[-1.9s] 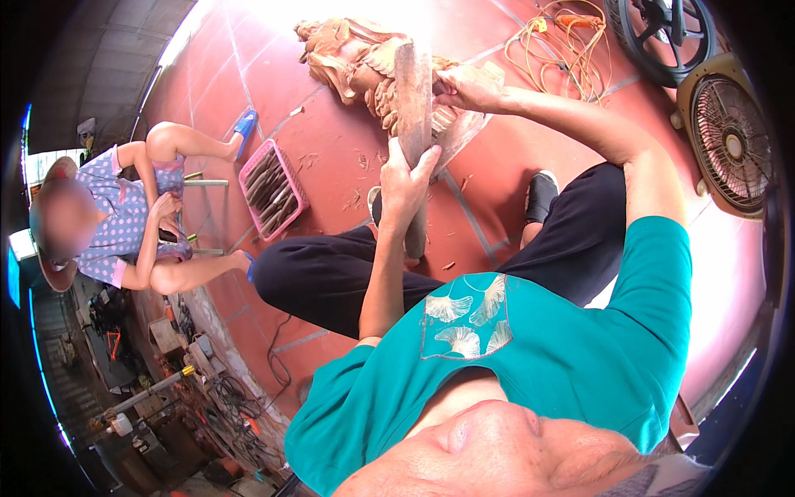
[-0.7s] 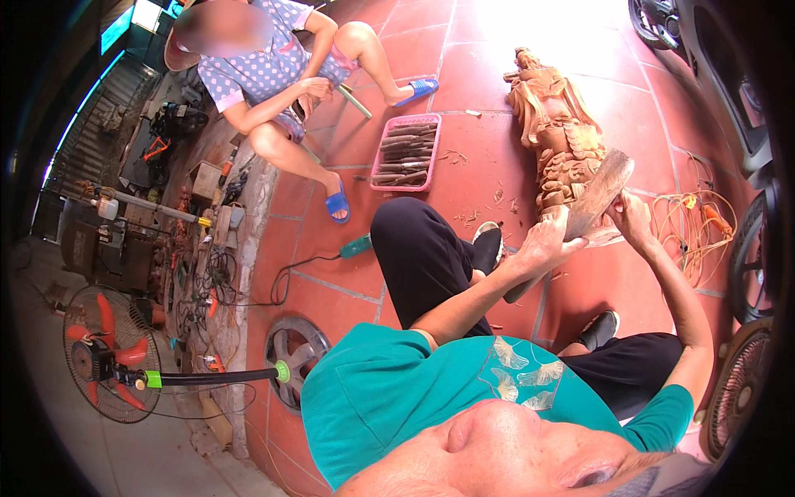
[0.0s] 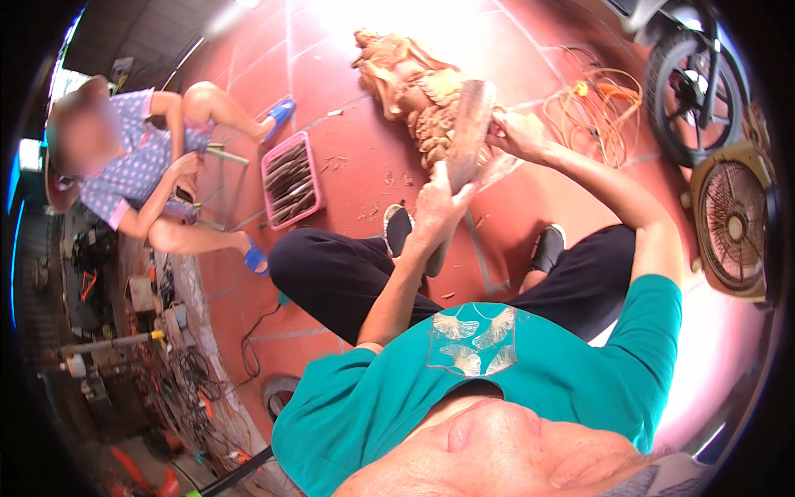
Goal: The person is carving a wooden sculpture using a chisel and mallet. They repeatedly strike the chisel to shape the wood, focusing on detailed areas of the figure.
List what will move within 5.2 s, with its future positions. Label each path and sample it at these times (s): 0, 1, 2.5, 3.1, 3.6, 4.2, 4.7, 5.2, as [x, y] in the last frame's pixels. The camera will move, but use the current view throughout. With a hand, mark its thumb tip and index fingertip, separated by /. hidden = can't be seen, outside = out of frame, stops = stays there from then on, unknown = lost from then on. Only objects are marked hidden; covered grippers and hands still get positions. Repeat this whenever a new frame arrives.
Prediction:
long wooden mallet: [462, 162] [453, 164] [439, 159] [449, 162] [454, 157] [462, 161] [450, 161] [457, 161]
dark-handled chisel: [493, 127] [494, 117] [480, 134] [503, 125] [494, 132] [489, 136] [514, 121] [506, 125]
right hand: [483, 138]/[497, 128] [490, 130]/[495, 121] [482, 148]/[485, 135] [492, 137]/[504, 129] [487, 144]/[503, 137] [485, 151]/[493, 140] [499, 130]/[503, 126] [496, 133]/[499, 125]

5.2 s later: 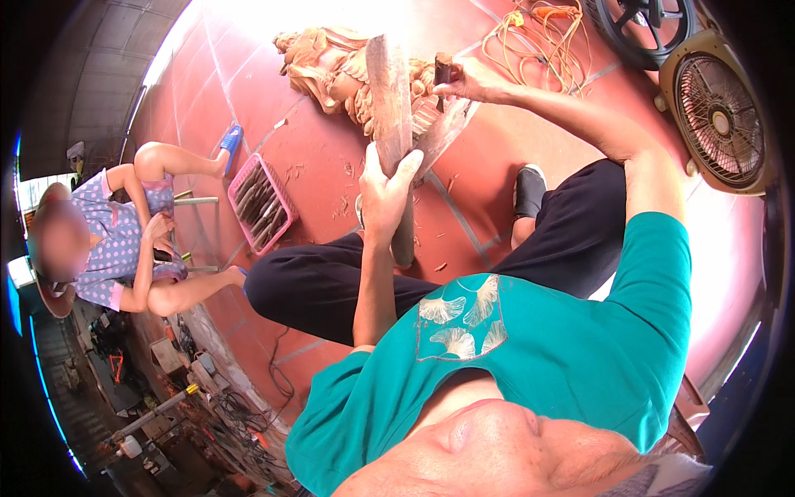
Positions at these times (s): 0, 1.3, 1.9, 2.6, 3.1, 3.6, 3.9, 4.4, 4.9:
long wooden mallet: [394, 137] [389, 95] [378, 87] [383, 99] [375, 87] [376, 84] [376, 94] [369, 80] [367, 66]
left hand: [414, 154]/[401, 145] [414, 106]/[376, 78] [405, 99]/[376, 76] [406, 112]/[370, 80] [399, 96]/[370, 79] [405, 95]/[365, 64] [397, 102]/[366, 76] [397, 92]/[360, 67] [400, 74]/[361, 50]
right hand: [433, 91]/[435, 82] [433, 97]/[438, 88] [442, 81]/[445, 85] [425, 92]/[429, 84] [431, 80]/[437, 81] [424, 78]/[430, 76] stops

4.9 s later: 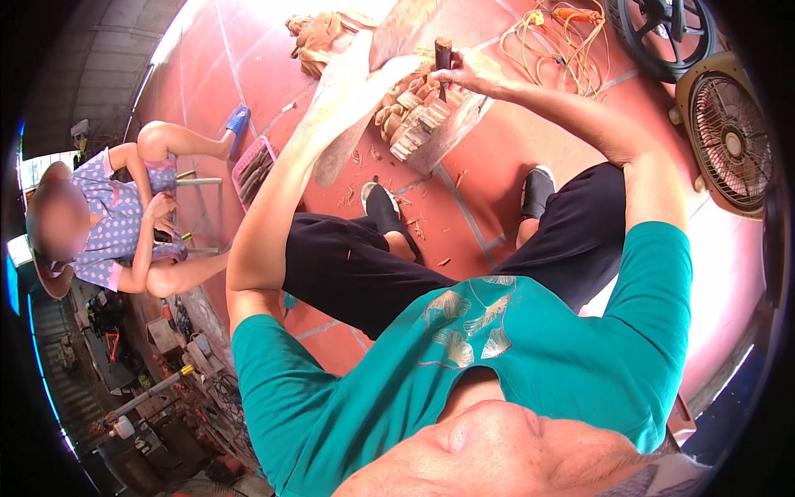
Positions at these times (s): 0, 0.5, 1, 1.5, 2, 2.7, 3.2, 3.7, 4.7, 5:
long wooden mallet: [379, 58] [372, 75] [356, 79] [347, 76] [343, 85] [350, 80] [348, 83] [336, 92] [326, 99] [345, 130]
dark-handled chisel: [443, 66] [445, 64] [465, 84] [436, 74] [465, 74] [454, 74] [440, 71] [461, 75] [450, 64] [430, 72]
left hand: [415, 69]/[373, 42] [399, 85]/[363, 63] [383, 87]/[356, 68] [372, 80]/[361, 75] [369, 90]/[347, 79] [372, 93]/[335, 77] [368, 89]/[356, 87] [361, 95]/[347, 91] [350, 92]/[345, 90] [371, 138]/[358, 124]
right hand: [430, 76]/[436, 74] [433, 74]/[439, 72] [454, 93]/[464, 87] [428, 87]/[432, 74] [455, 84]/[459, 74] [438, 89]/[445, 87] [429, 83]/[438, 75] [446, 85]/[455, 84] [441, 78]/[446, 72] [426, 90]/[432, 78]

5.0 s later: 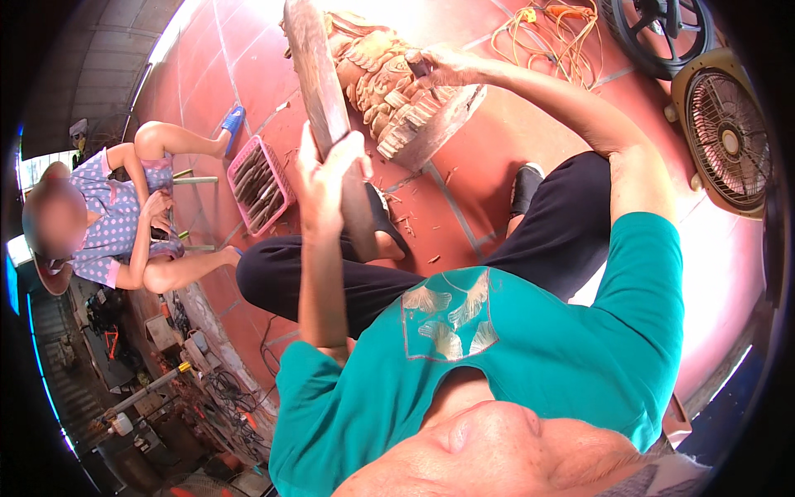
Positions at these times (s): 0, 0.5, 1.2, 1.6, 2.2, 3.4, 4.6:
long wooden mallet: [329, 124] [363, 133] [369, 131] [373, 129] [392, 133] [380, 140] [385, 144]
dark-handled chisel: [421, 67] [419, 75] [410, 87] [408, 84] [412, 92] [436, 37] [399, 122]
left hand: [354, 132]/[343, 118] [387, 143]/[372, 132] [401, 144]/[375, 130] [404, 141]/[382, 130] [413, 148]/[395, 140] [406, 148]/[393, 145] [406, 140]/[398, 139]
right hand: [417, 85]/[424, 73] [420, 96]/[425, 78] [423, 100]/[411, 90] [423, 101]/[416, 91] [424, 110]/[397, 93] [425, 53]/[426, 47] [416, 136]/[402, 130]

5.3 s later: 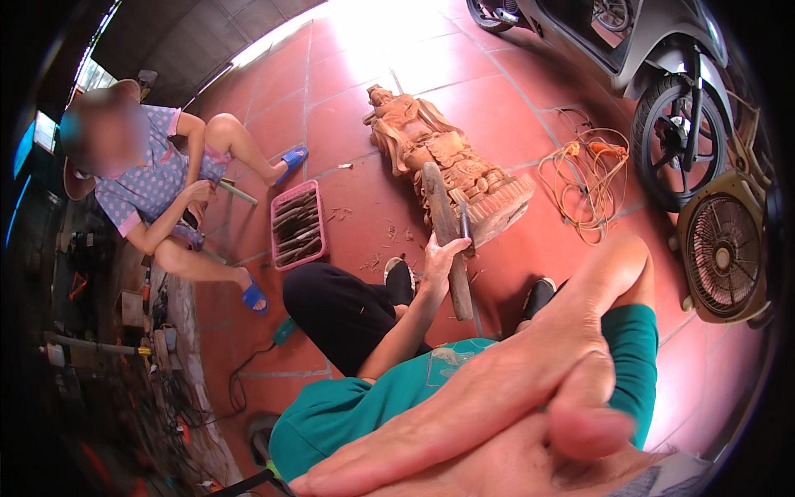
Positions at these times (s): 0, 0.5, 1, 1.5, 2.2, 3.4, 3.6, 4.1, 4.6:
long wooden mallet: [447, 232] [450, 229] [452, 227] [454, 230] [446, 226] [445, 231] [447, 227] [458, 224] [459, 222]
dark-handled chisel: [466, 226] [470, 225] [471, 226] [473, 225] [468, 226] [493, 172] [491, 180] stops
right hand: [651, 398]/[338, 489] [697, 422]/[442, 496] [610, 447]/[462, 443] [515, 355]/[482, 348] [475, 236]/[462, 225] [488, 179]/[487, 167] [489, 188]/[484, 174] [500, 192]/[487, 179] [499, 191]/[485, 178]

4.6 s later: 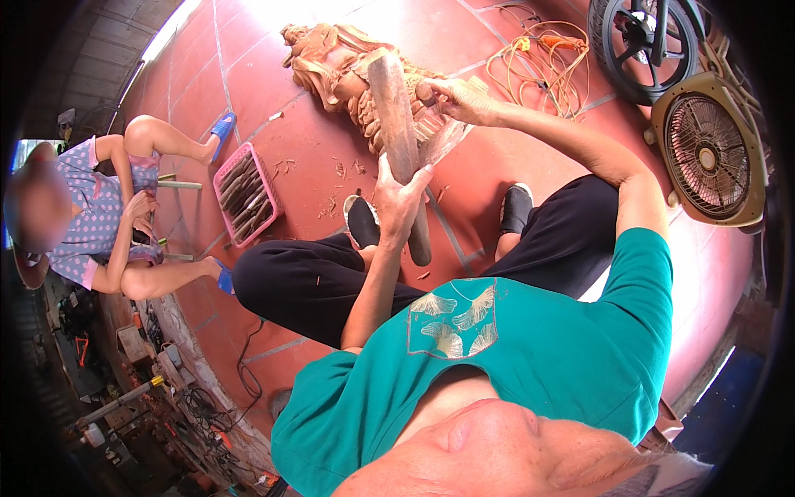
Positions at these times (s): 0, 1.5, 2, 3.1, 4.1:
long wooden mallet: [401, 149] [396, 148] [383, 146] [392, 150] [393, 142]
dark-handled chisel: [429, 96] [421, 112] [435, 87] [422, 103] [425, 89]
left hand: [429, 168]/[406, 149] [422, 167]/[399, 161] [414, 162]/[393, 153] [419, 162]/[402, 157] [423, 162]/[395, 149]
right hand: [440, 103]/[420, 94] [431, 119]/[414, 112] [436, 94]/[427, 85] [431, 109]/[421, 99] [432, 94]/[423, 88]

